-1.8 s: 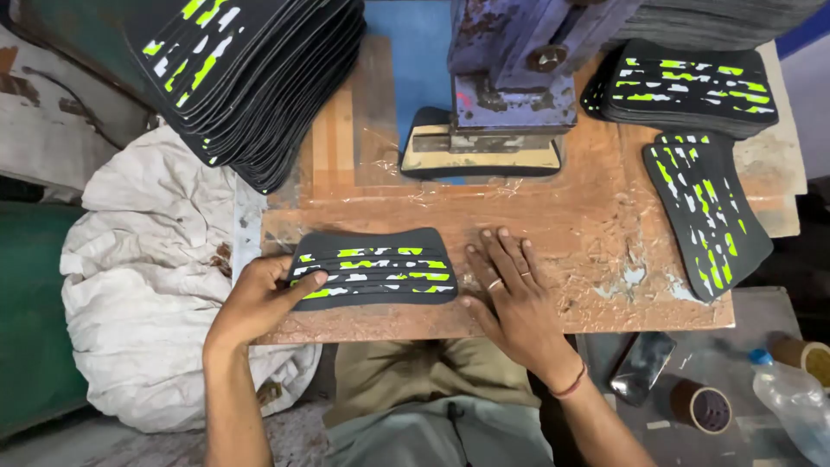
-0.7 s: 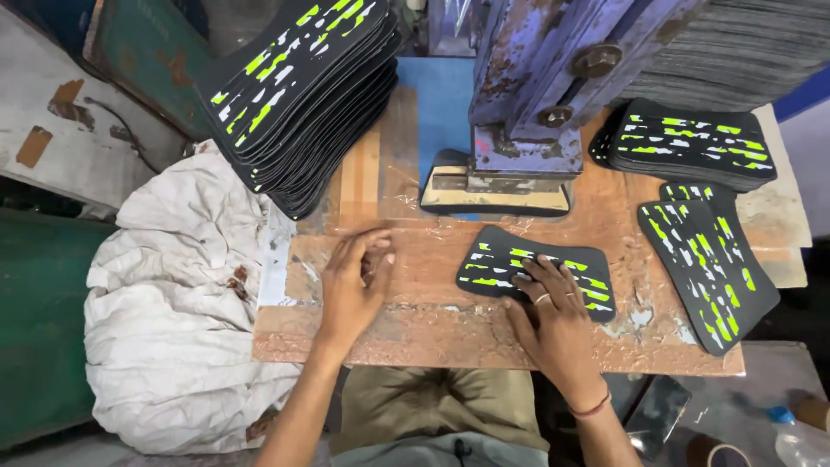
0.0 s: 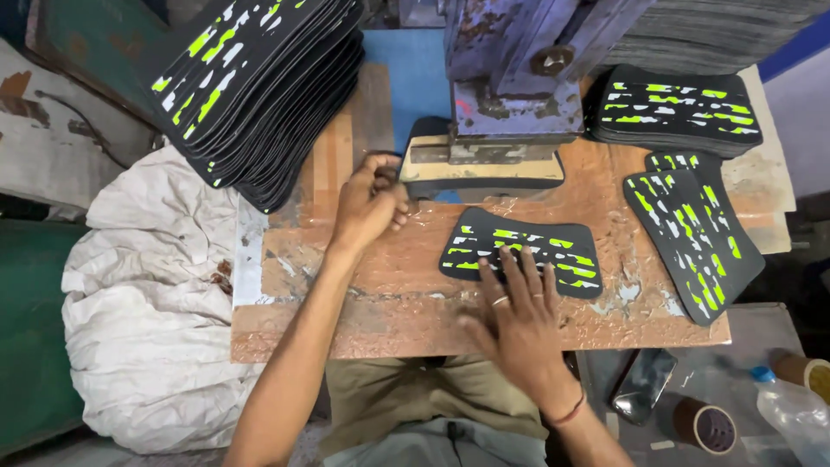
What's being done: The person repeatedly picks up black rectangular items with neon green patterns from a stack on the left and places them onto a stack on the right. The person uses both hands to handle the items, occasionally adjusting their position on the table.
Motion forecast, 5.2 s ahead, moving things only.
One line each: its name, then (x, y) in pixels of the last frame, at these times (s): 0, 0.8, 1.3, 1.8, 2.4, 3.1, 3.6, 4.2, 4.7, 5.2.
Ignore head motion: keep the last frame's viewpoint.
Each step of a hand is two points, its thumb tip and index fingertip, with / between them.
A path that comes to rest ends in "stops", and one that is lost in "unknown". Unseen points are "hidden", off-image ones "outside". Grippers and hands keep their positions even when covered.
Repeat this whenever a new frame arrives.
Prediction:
black pad with neon green pattern: (477, 179) (358, 282) (363, 295) (357, 296) (206, 29) (223, 60) stops
black pad with neon green pattern: (521, 253) (584, 217) (470, 195) (465, 191) (465, 191) (465, 191) (478, 178) (370, 287) (372, 292) (300, 196)
black pad with neon green pattern: (691, 241) (691, 241) (691, 241) (691, 241) (669, 231) (522, 261) (529, 255) (464, 193) stops
left hand: (399, 191)/(398, 162) (300, 316)/(307, 294) (319, 295)/(318, 301) (311, 308)/(315, 303) (157, 72)/(100, 8) (363, 243)/(349, 205) (416, 188)/(414, 159) (324, 298)/(321, 300) (326, 303)/(329, 303) (243, 239)/(237, 239)
right hand: (465, 314)/(483, 264) (508, 269)/(545, 215) (408, 253)/(425, 199) (460, 318)/(468, 270) (635, 230)/(668, 213) (490, 290)/(499, 261) (472, 312)/(488, 263) (409, 250)/(421, 191) (452, 317)/(459, 263) (619, 252)/(642, 233)

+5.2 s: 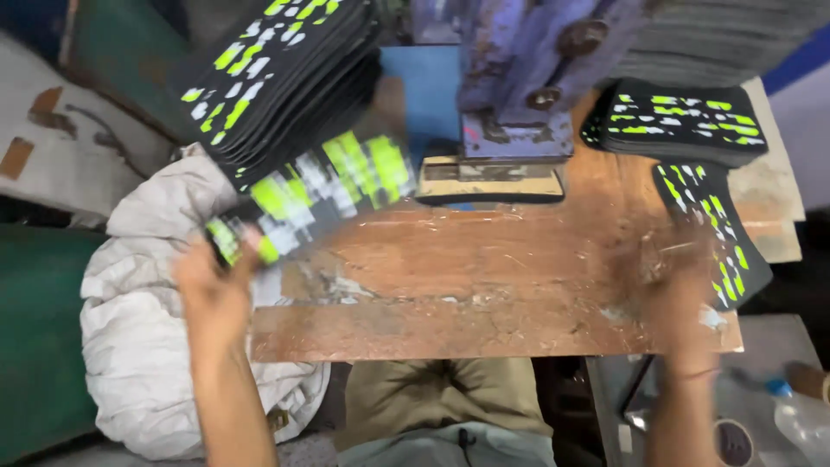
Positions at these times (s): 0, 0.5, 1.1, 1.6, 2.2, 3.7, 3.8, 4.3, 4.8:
black pad with neon green pattern: (311, 195) (243, 57) (243, 57) (243, 57) (243, 57) (243, 57) (243, 57) hidden hidden
black pad with neon green pattern: (490, 195) (490, 195) (490, 195) (490, 195) (477, 192) (375, 291) (373, 286) (217, 58) (258, 59)
black pad with neon green pattern: (711, 231) (572, 255) (517, 260) (534, 256) (572, 243) (481, 193) stops
stack of black patterned pads: (678, 123) (678, 123) (678, 123) (678, 123) (678, 123) (665, 130) (667, 123) (709, 187) (701, 210)
left hand: (255, 237)/(249, 237) (227, 197)/(205, 172) (402, 215)/(372, 166) (398, 219)/(403, 197) (416, 195)/(414, 170) (335, 294)/(338, 282) (334, 287)/(339, 277) (181, 106)/(128, 45) (240, 143)/(200, 106)
right hand: (626, 253)/(649, 234) (578, 289)/(582, 271) (494, 294)/(502, 272) (472, 326)/(498, 267) (507, 296)/(537, 246) (683, 135)/(703, 145) (681, 133)/(707, 149) (732, 198)/(765, 198) (668, 231)/(718, 211)

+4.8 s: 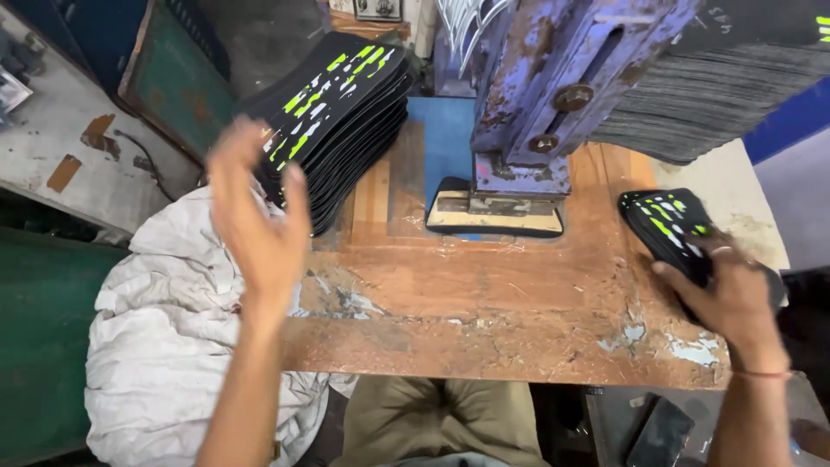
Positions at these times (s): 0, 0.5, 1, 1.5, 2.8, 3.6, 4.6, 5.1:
black pad with neon green pattern: (494, 226) (494, 226) (494, 226) (494, 226) (392, 300) (291, 77) (306, 96) (306, 96)
black pad with neon green pattern: hidden (592, 299) (538, 294) (533, 294) (487, 223) (487, 223) (487, 223) (429, 259)
black pad with neon green pattern: hidden (696, 245) (696, 245) (696, 245) (696, 245) (671, 231) (530, 286) (548, 293)
left hand: (289, 168)/(263, 136) (445, 344)/(450, 299) (476, 358)/(492, 313) (425, 244)/(400, 205) (349, 313)/(350, 309) (211, 130)/(222, 130) (422, 234)/(398, 198) (376, 292)/(383, 269)
right hand: (665, 269)/(711, 252) (576, 323)/(585, 318) (503, 317)/(520, 291) (491, 323)/(511, 300) (451, 311)/(461, 258) (641, 255)/(658, 225) (500, 308)/(511, 284) (485, 366)/(511, 305)

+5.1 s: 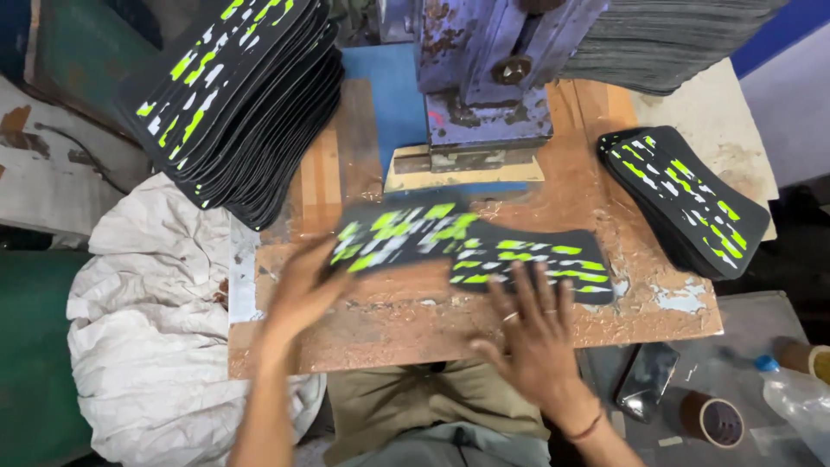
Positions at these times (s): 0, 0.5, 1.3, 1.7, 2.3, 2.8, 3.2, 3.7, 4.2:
black pad with neon green pattern: (402, 233) (365, 274) (350, 269) (197, 17) (205, 59) stops
black pad with neon green pattern: (532, 263) (467, 184) (465, 186) (465, 186) (465, 186) (465, 186) (451, 203) (357, 280) (355, 286)
black pad with neon green pattern: (690, 196) (690, 196) (690, 196) (614, 227) (521, 266) (512, 260) (520, 265) (468, 184) (465, 190)
left hand: (349, 273)/(355, 248) (323, 289)/(319, 297) (307, 290)/(306, 283) (149, 65)/outside (361, 257)/(349, 229) (402, 201)/(374, 156) (388, 229)/(395, 200) (316, 295)/(316, 293) (314, 304)/(317, 299)
right hand: (471, 342)/(493, 276) (404, 249)/(418, 192) (457, 314)/(462, 265) (513, 303)/(520, 251) (498, 300)/(516, 250) (488, 286)/(504, 245) (464, 339)/(485, 278) (404, 250)/(417, 191) (448, 313)/(452, 259)

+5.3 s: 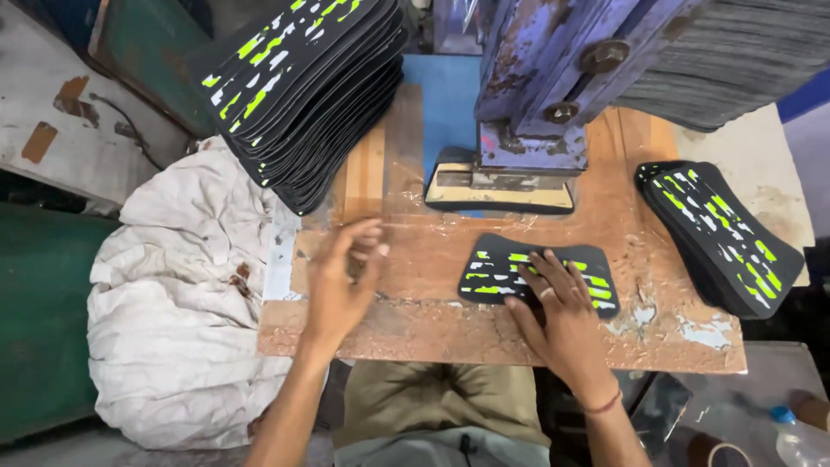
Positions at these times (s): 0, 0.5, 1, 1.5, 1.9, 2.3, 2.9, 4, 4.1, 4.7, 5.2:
black pad with neon green pattern: (499, 201) (499, 201) (503, 196) (389, 281) (388, 285) (393, 286) (271, 45) stops
black pad with neon green pattern: (538, 276) (535, 264) (535, 271) (502, 193) (499, 194) (499, 194) (499, 194) (499, 194) (505, 191) (390, 273) (392, 281)
black pad with neon green pattern: (725, 233) (725, 233) (725, 233) (725, 233) (725, 233) (725, 233) (655, 248) (545, 267) (543, 266) (498, 193) (500, 201)
left hand: (381, 248)/(376, 221) (418, 218)/(390, 171) (444, 207)/(433, 170) (346, 291)/(347, 289) (346, 299)/(348, 291) (344, 297)/(346, 292) (207, 68)/outside (442, 194)/(431, 158) (442, 194)/(442, 171) (343, 282)/(341, 286) (345, 291)/(346, 289)
right hand: (509, 304)/(522, 267) (506, 292)/(519, 260) (475, 344)/(495, 287) (446, 251)/(463, 194) (455, 281)/(468, 227) (479, 318)/(489, 268) (636, 265)/(646, 227) (502, 295)/(516, 261) (492, 313)/(509, 268) (438, 250)/(455, 194) (467, 315)/(478, 261)

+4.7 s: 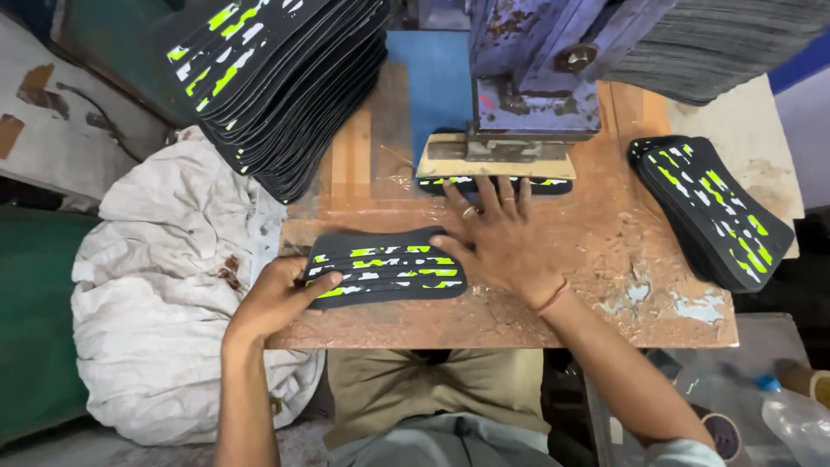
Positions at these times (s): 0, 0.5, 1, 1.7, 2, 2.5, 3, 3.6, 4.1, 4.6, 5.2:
black pad with neon green pattern: (385, 267) (387, 276) (357, 218) (272, 46) (272, 46) (272, 46) (272, 46) (272, 46) (272, 46) hidden hidden
black pad with neon green pattern: (495, 183) (498, 191) (498, 191) (498, 191) (498, 191) (505, 184) (389, 288) (393, 285) (330, 187) (267, 42) (267, 42)
black pad with neon green pattern: (717, 208) (717, 208) (717, 208) (535, 268) (536, 261) (542, 260) (502, 195) stops
black pad with neon green pattern: hidden hidden hidden (722, 220) (722, 220) (722, 220) (722, 220) (722, 220) (722, 220) (558, 279) (537, 269)
left hand: (337, 278)/(335, 283) (339, 287)/(340, 285) (296, 247)/(293, 233) (383, 254)/(377, 218) (392, 233)/(368, 194) (441, 191)/(425, 149) (345, 298)/(342, 300) (347, 301)/(344, 297) (272, 224)/(257, 223) (300, 208)/(293, 190) (413, 215)/(383, 170)
right hand: (434, 244)/(450, 186) (464, 309)/(474, 254) (552, 288)/(565, 246) (498, 296)/(512, 256) (499, 288)/(512, 251) (488, 307)/(505, 259) (449, 246)/(470, 187) (466, 313)/(477, 257) (609, 270)/(640, 232) (514, 309)/(535, 262) (494, 296)/(509, 256)

